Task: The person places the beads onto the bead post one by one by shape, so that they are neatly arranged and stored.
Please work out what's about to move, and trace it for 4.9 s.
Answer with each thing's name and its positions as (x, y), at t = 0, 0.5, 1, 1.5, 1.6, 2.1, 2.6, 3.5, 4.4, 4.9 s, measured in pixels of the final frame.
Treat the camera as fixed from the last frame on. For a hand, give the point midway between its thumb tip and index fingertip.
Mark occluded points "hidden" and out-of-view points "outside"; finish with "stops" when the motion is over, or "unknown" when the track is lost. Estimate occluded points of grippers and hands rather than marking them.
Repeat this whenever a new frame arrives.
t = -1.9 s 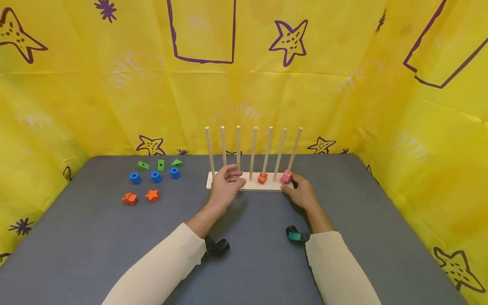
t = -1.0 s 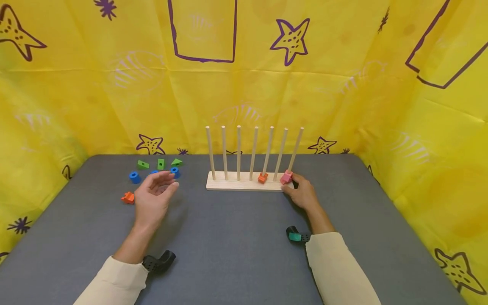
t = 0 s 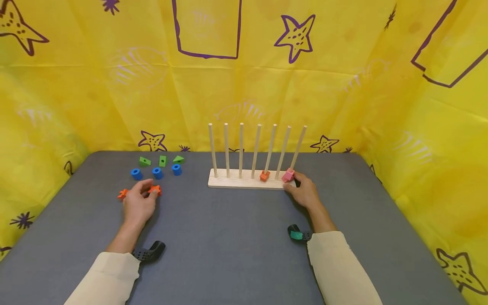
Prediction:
orange star bead: (156, 191) (160, 192) (164, 191) (165, 189) (164, 187) (196, 166) (242, 132) (276, 118) (273, 135) (272, 145)
left hand: (148, 186) (158, 187) (159, 190) (161, 185) (161, 184) (195, 164) (241, 131) (277, 116) (273, 132) (270, 144)

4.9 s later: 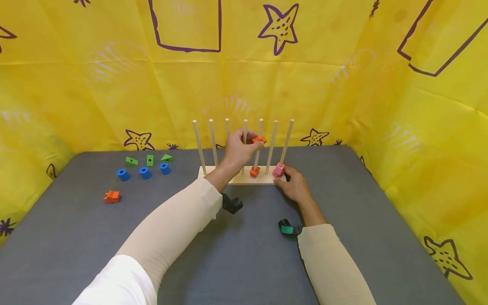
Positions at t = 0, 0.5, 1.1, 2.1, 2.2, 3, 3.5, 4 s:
orange star bead: (259, 141) (258, 156) (256, 163) stops
left hand: (258, 139) (255, 156) (252, 163) (233, 171) (225, 171) (141, 163) (90, 180) (104, 194)

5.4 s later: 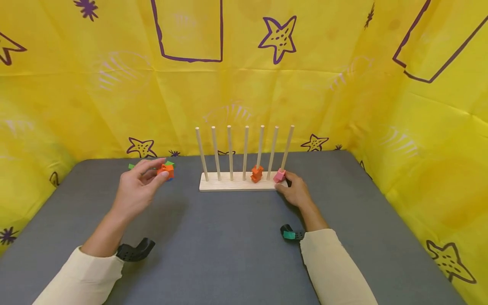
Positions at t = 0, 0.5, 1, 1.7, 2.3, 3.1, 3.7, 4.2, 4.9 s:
orange star bead: (166, 171) (213, 135) (250, 116) (263, 118) (262, 132) (260, 151) (259, 163) stops
left hand: (163, 168) (212, 132) (250, 112) (264, 113) (262, 126) (258, 149) (255, 160) (250, 163) (224, 170)

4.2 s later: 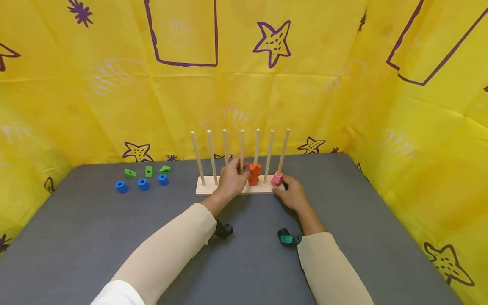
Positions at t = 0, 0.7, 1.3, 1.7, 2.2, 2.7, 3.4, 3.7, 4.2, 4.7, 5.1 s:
blue cylinder bead: (163, 180) (163, 180) (163, 180) (163, 180) (162, 177) (165, 178) (166, 150) (172, 139) (197, 113) (218, 115) (223, 124)
left hand: (246, 166) (220, 173) (170, 164) (158, 168) (159, 172) (162, 175) (166, 148) (173, 136) (200, 110) (219, 113) (225, 121)

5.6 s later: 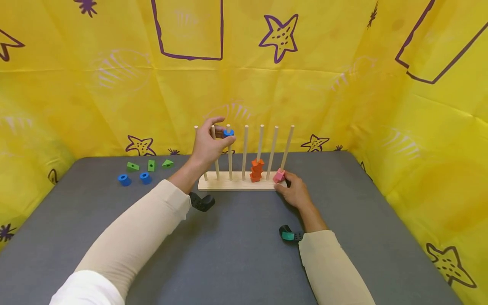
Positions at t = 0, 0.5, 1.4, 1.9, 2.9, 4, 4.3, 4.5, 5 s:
blue cylinder bead: (229, 134) (229, 147) (230, 167) (230, 174) stops
left hand: (226, 127) (227, 146) (228, 166) (227, 172) (217, 174) (146, 164) (139, 168) (138, 172) (144, 170)

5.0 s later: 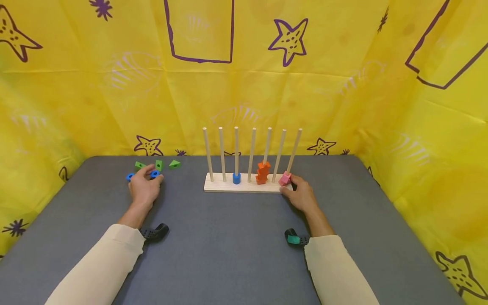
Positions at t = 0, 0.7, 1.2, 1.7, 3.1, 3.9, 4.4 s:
blue cylinder bead: (155, 175) (167, 150) (180, 125) (215, 113) (236, 132) (236, 145) (236, 156)
left hand: (152, 170) (166, 147) (181, 121) (215, 111) (236, 133) (234, 145) (234, 155)

